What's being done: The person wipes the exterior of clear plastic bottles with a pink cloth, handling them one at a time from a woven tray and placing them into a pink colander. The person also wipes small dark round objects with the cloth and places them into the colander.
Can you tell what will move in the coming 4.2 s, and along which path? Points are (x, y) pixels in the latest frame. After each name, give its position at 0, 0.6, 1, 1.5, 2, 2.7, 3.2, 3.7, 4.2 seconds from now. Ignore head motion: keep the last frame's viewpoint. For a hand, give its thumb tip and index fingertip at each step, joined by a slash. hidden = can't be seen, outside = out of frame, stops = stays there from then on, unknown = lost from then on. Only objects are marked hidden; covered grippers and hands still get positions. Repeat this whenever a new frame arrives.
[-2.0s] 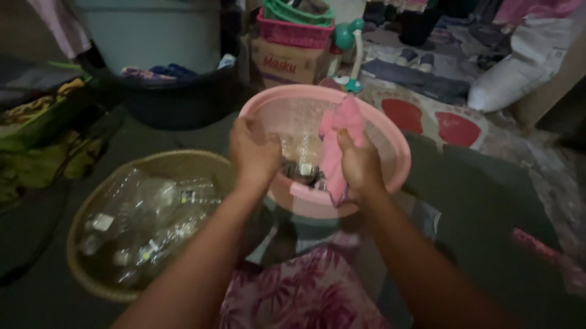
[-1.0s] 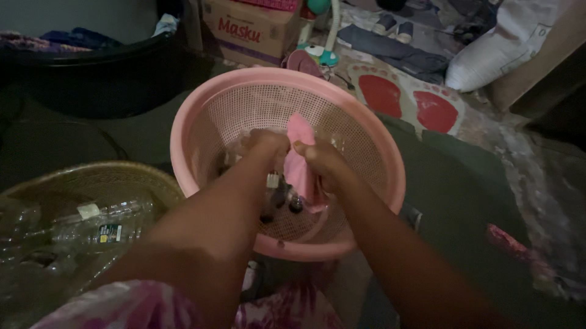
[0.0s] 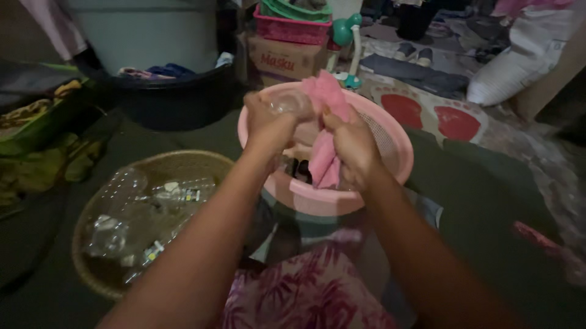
pink and purple cloth: (327, 128) (212, 248) (229, 223) (241, 223) (267, 211) (263, 215) (258, 204) (194, 278) (205, 228)
clear plastic bottle: (288, 110) (239, 276) (242, 264) (238, 261) (260, 285) (250, 294) (250, 280) (243, 281) (238, 282)
left hand: (299, 114)/(270, 96) (214, 215)/(238, 211) (215, 234)/(243, 237) (225, 243)/(225, 237) (219, 266)/(268, 269) (238, 295)/(269, 269) (271, 263)/(254, 236) (183, 241)/(230, 218) (207, 248)/(244, 261)
right hand: (327, 114)/(321, 101) (207, 255)/(205, 231) (242, 217)/(244, 207) (223, 204)/(232, 185) (247, 186)/(239, 189) (245, 188)/(231, 192) (245, 179)/(234, 186) (203, 304)/(199, 256) (204, 226)/(209, 198)

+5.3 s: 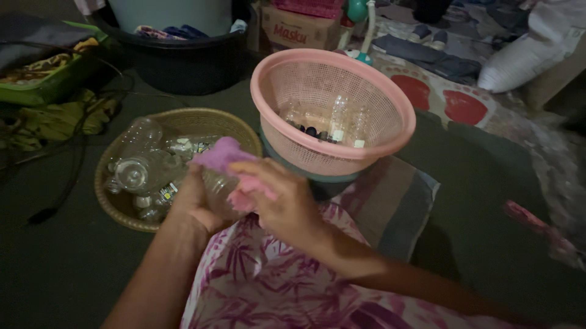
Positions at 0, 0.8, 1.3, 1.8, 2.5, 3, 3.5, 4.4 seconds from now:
pink and purple cloth: (236, 170) (253, 153) (259, 149) (260, 135) (256, 126) (248, 142) (222, 175) (249, 186)
clear plastic bottle: (220, 190) (242, 176) (253, 180) (253, 194) (250, 198) (253, 189) (212, 177) (215, 181)
left hand: (193, 159)/(235, 161) (219, 136)/(216, 127) (230, 144)/(254, 160) (246, 142)/(269, 164) (286, 172)/(259, 139) (218, 119)/(238, 138) (198, 127)/(236, 149) (204, 149)/(220, 152)
right hand: (248, 187)/(230, 164) (244, 135)/(258, 119) (260, 118)/(254, 118) (260, 111)/(250, 129) (282, 96)/(264, 112) (258, 121)/(257, 120) (214, 197)/(213, 155) (234, 194)/(238, 167)

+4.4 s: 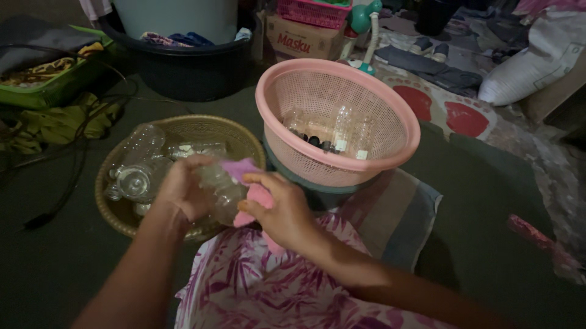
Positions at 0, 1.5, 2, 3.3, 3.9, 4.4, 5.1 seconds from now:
pink and purple cloth: (255, 196) (315, 104) (375, 117) (315, 104) (264, 145) (257, 145) (271, 135)
clear plastic bottle: (220, 190) hidden hidden hidden (190, 210) stops
clear plastic bottle: (342, 128) hidden (332, 122) (290, 112) (266, 180) (252, 176) (258, 184)
left hand: (210, 158)/(225, 161) (284, 60)/(295, 66) (340, 89)/(340, 98) (284, 88)/(303, 90) (246, 146)/(265, 150) (242, 147)/(249, 137) (284, 197)/(242, 168)
right hand: (240, 204)/(245, 177) (341, 60)/(317, 72) (401, 87)/(384, 95) (333, 81)/(314, 81) (256, 110)/(251, 103) (245, 109)/(247, 97) (259, 108)/(253, 118)

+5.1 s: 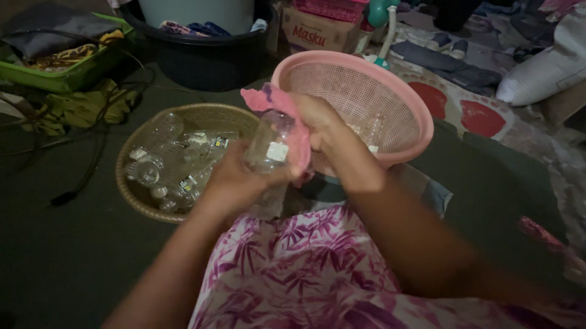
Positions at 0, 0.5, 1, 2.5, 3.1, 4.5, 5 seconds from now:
pink and purple cloth: (284, 119) (276, 109) (277, 114) (241, 144) (247, 131) (231, 141) (247, 120)
clear plastic bottle: (270, 163) (270, 168) (271, 175) (258, 192) (259, 185) (223, 159) (243, 173)
left hand: (295, 176)/(255, 148) (261, 159)/(289, 152) (287, 173)/(276, 154) (239, 145)/(269, 159) (227, 147)/(269, 166) (218, 126)/(241, 133) (223, 118)/(243, 134)
right hand: (273, 92)/(266, 102) (275, 82)/(261, 99) (272, 90)/(263, 101) (242, 131)/(238, 122) (236, 118)/(241, 106) (230, 162)/(226, 127) (241, 123)/(249, 105)

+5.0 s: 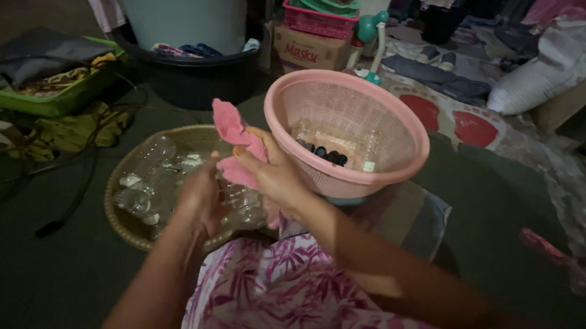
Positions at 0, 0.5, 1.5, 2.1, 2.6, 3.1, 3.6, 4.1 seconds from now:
pink and purple cloth: (241, 148) (255, 125) (309, 16) (296, 22) (263, 79) (250, 139) (262, 200) (254, 221)
clear plastic bottle: (238, 201) (247, 155) (302, 52) (264, 94) (228, 133) (213, 161) (218, 197) hidden
left hand: (216, 146)/(237, 160) (217, 126)/(253, 140) (298, 13)/(291, 27) (265, 43)/(283, 52) (205, 110)/(251, 121) (177, 127)/(231, 130) (183, 157)/(222, 150) (232, 163)/(269, 160)
right hand: (234, 152)/(243, 132) (250, 97)/(242, 99) (320, 15)/(315, 26) (294, 37)/(293, 11) (271, 93)/(253, 63) (253, 160)/(238, 122) (254, 209)/(239, 155) (251, 221)/(242, 203)

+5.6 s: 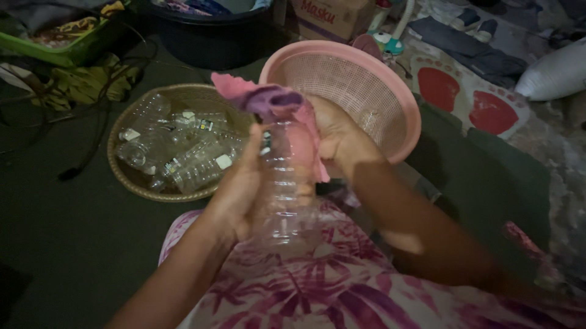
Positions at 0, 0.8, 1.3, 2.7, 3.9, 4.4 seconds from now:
pink and purple cloth: (279, 110) (282, 109) (261, 123) (236, 130) (244, 184) (231, 153)
clear plastic bottle: (286, 183) (266, 184) (256, 164) (225, 171) (200, 114) (207, 97)
left hand: (253, 125)/(299, 161) (296, 170)/(260, 138) (250, 113)/(263, 118) (180, 127)/(234, 134) (187, 111)/(183, 122) (216, 137)/(211, 126)
right hand: (279, 90)/(269, 94) (282, 91)/(274, 84) (264, 100)/(259, 95) (235, 95)/(218, 108) (248, 159)/(240, 158) (257, 108)/(253, 111)

